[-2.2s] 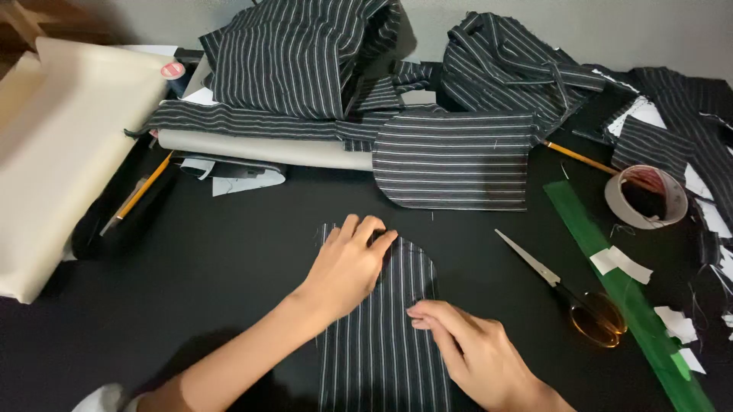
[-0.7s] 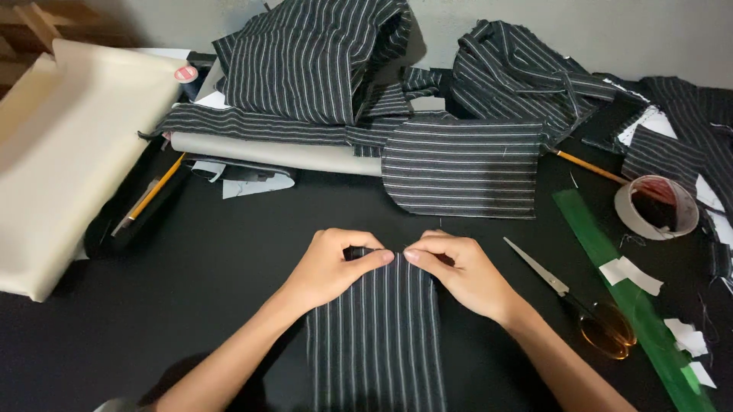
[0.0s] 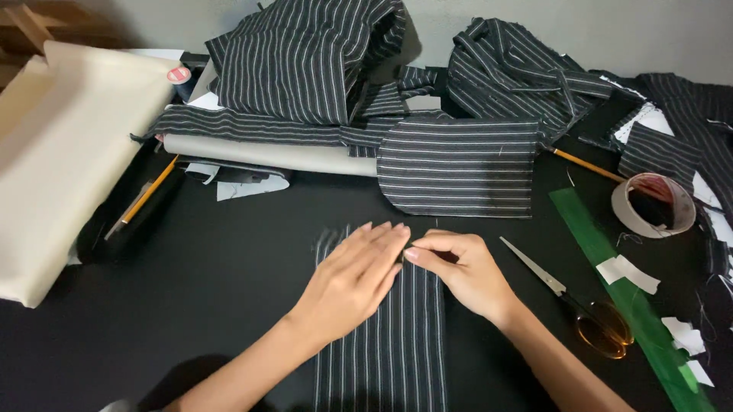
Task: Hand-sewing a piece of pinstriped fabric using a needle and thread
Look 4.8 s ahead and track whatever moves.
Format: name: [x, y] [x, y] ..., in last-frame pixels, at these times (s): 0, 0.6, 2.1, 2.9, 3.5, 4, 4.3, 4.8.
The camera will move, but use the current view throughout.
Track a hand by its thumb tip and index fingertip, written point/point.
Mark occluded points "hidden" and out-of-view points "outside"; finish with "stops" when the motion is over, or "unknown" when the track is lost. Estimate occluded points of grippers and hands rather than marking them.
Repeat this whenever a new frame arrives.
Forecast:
pinstriped fabric piece with rounded end: [380, 330] [384, 334] [381, 341] [384, 342] [384, 340] [382, 339] [383, 339] [389, 344]
sewing needle with thread: hidden hidden [404, 242] hidden hidden [388, 262] [387, 266] [388, 269]
left hand: [399, 263]/[407, 234] [388, 274]/[388, 233] [387, 285]/[382, 232] [395, 287]/[393, 226] [384, 280]/[377, 231] [383, 275]/[358, 251] [381, 274]/[352, 252] [377, 277]/[369, 273]
right hand: [409, 254]/[403, 263] [405, 259]/[397, 270] [398, 268]/[394, 260] [397, 264]/[397, 272] [435, 232]/[416, 216] [396, 270]/[399, 283] [397, 274]/[400, 288] [399, 276]/[400, 291]

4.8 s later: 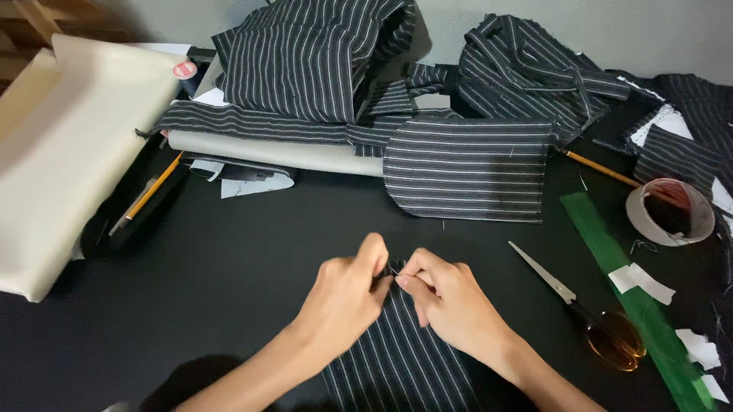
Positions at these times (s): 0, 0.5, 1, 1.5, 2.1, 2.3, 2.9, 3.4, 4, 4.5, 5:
pinstriped fabric piece with rounded end: [393, 347] [404, 352] [405, 342] [408, 344] [399, 351] [393, 347] [394, 340] [387, 342] [392, 341] [397, 338] [403, 334]
sewing needle with thread: [393, 270] [411, 273] [391, 245] hidden hidden hidden hidden [408, 258] hidden hidden hidden
left hand: [381, 277]/[374, 274] [380, 291]/[394, 286] [378, 268]/[377, 285] [402, 269]/[375, 296] [421, 310]/[361, 283] [412, 298]/[357, 276] [409, 291]/[388, 256] [399, 289]/[377, 251] [400, 294]/[385, 253] [400, 289]/[387, 250] [400, 275]/[341, 252]
right hand: [404, 278]/[405, 293] [420, 280]/[411, 290] [407, 268]/[403, 290] [419, 255]/[416, 257] [546, 164]/[538, 171] [482, 216]/[465, 212] [412, 266]/[413, 277] [432, 259]/[414, 262] [431, 265]/[422, 275] [425, 264]/[415, 276] [417, 263]/[409, 267]

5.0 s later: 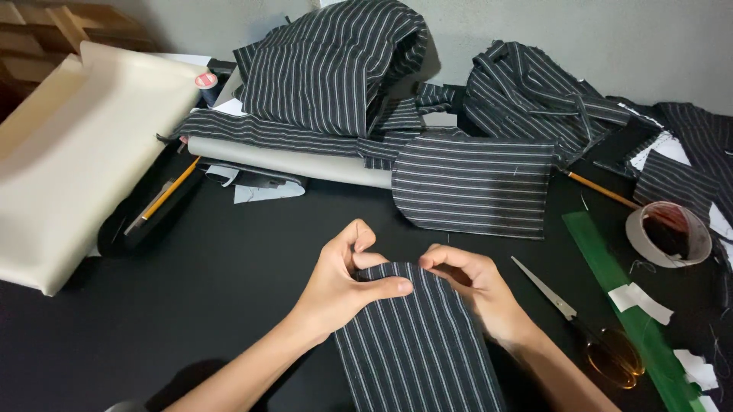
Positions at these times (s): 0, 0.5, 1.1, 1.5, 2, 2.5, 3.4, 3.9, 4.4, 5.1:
pinstriped fabric piece with rounded end: [412, 341] [412, 339] [415, 334] [408, 337] [396, 344] [395, 345] [412, 335] [409, 338] stops
left hand: [411, 284]/[356, 259] [411, 284]/[354, 259] [406, 274]/[351, 253] [406, 282]/[358, 259] [405, 290]/[368, 266] [412, 296]/[384, 267] [401, 269]/[394, 240] [409, 287]/[407, 239] [408, 273]/[400, 281] [402, 265]/[405, 276]
right hand: [426, 273]/[418, 276] [430, 270]/[417, 274] [424, 284]/[417, 276] [451, 245]/[434, 235] [532, 218]/[517, 222] [463, 242]/[439, 242] [427, 263]/[426, 271] [423, 266]/[420, 275] [418, 270]/[413, 274] [415, 274]/[412, 279]

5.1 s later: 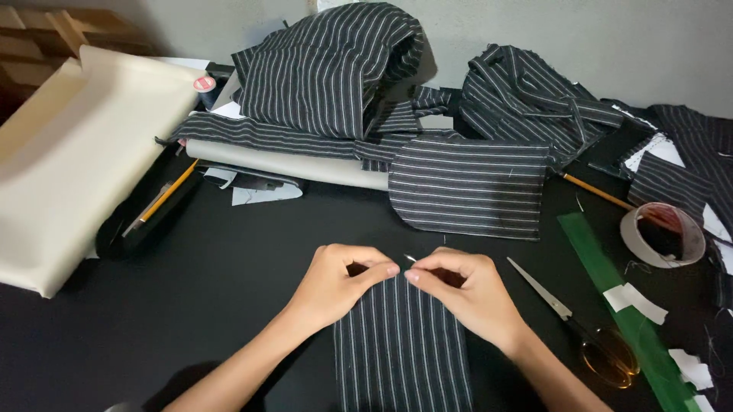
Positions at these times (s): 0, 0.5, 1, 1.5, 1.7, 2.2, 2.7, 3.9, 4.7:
sewing needle with thread: [411, 259] [410, 258] [415, 261] [418, 258] [410, 256] [414, 255] [414, 255] [415, 257] [425, 248]
left hand: [397, 267]/[400, 278] [393, 277]/[394, 256] [392, 270]/[398, 251] [385, 264]/[392, 251] [391, 275]/[398, 263] [393, 278]/[401, 251] [402, 278]/[402, 252] [398, 278]/[403, 256] [381, 261]/[380, 252]
right hand: [411, 276]/[408, 281] [411, 275]/[406, 280] [414, 280]/[411, 282] [421, 273]/[414, 270] [410, 283]/[405, 272] [416, 273]/[411, 270] [416, 270]/[410, 270] [414, 272]/[410, 273] [427, 255]/[420, 257]

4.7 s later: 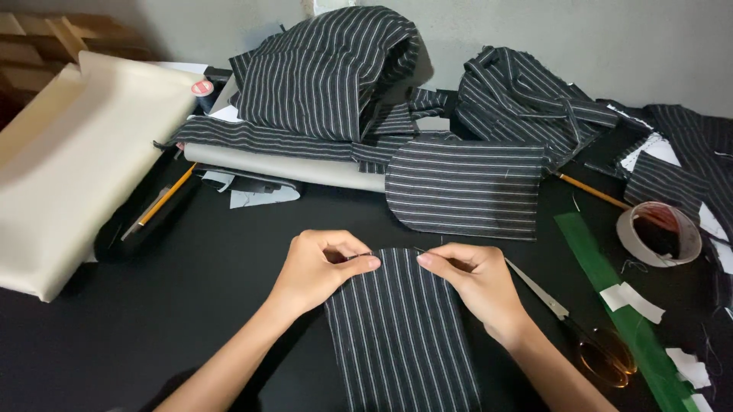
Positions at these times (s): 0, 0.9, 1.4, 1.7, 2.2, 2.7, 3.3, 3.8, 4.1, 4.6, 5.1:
pinstriped fabric piece with rounded end: [401, 332] [413, 325] [394, 310] [394, 327] [403, 337] [411, 336] [407, 340] [404, 341] [404, 343] [400, 335] [385, 295]
sewing needle with thread: [420, 250] [435, 232] [445, 226] [426, 241] [417, 251] [418, 250] [412, 252] [410, 258] [410, 263] [420, 241] [446, 225]
left hand: [377, 263]/[376, 254] [373, 253]/[366, 230] [360, 233]/[357, 216] [385, 257]/[385, 216] [395, 268]/[386, 227] [398, 278]/[397, 237] [398, 280]/[394, 243] [398, 275]/[397, 244] [396, 282]/[400, 249] [388, 267]/[388, 260] [430, 298]/[421, 240]
right hand: [422, 257]/[416, 258] [435, 244]/[434, 239] [438, 236]/[441, 233] [428, 257]/[427, 251] [417, 269]/[413, 262] [420, 266]/[417, 264] [412, 277]/[413, 264] [410, 275]/[408, 274] [407, 279]/[406, 280] [415, 266]/[413, 256] [431, 276]/[409, 259]

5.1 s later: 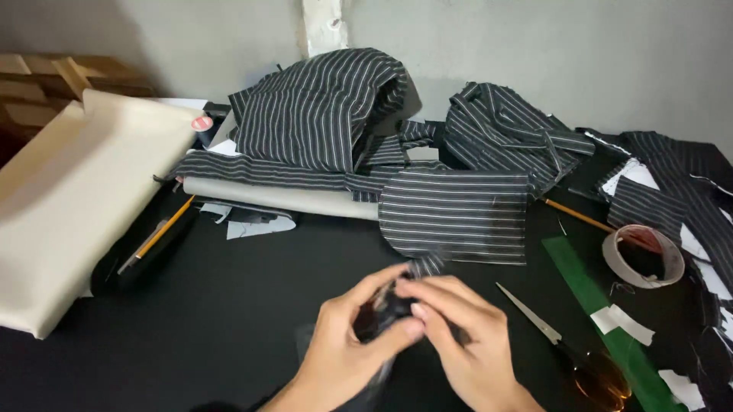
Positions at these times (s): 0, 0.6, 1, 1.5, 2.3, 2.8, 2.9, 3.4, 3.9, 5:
pinstriped fabric piece with rounded end: [378, 323] [408, 251] [441, 223] [475, 238] [397, 203] [391, 201] [399, 202] [464, 216] [461, 221] [458, 192]
sewing needle with thread: [434, 253] [478, 226] hidden hidden [549, 107] [662, 70] [679, 71] hidden hidden hidden
left hand: [421, 325]/[410, 268] [378, 250]/[381, 224] [380, 218]/[426, 171] [456, 131]/[442, 97] [415, 114]/[405, 100] [418, 113]/[424, 67] [422, 110]/[427, 99] [524, 148]/[528, 150] [513, 148]/[518, 140] [467, 83]/outside
right hand: [421, 303]/[400, 287] [492, 260]/[470, 249] [427, 269]/[467, 178] [520, 143]/[488, 128] [611, 163]/[561, 117] [688, 87]/[711, 60] [721, 81]/outside [552, 129]/[579, 108] [538, 138]/[521, 143] [526, 109]/[507, 124]

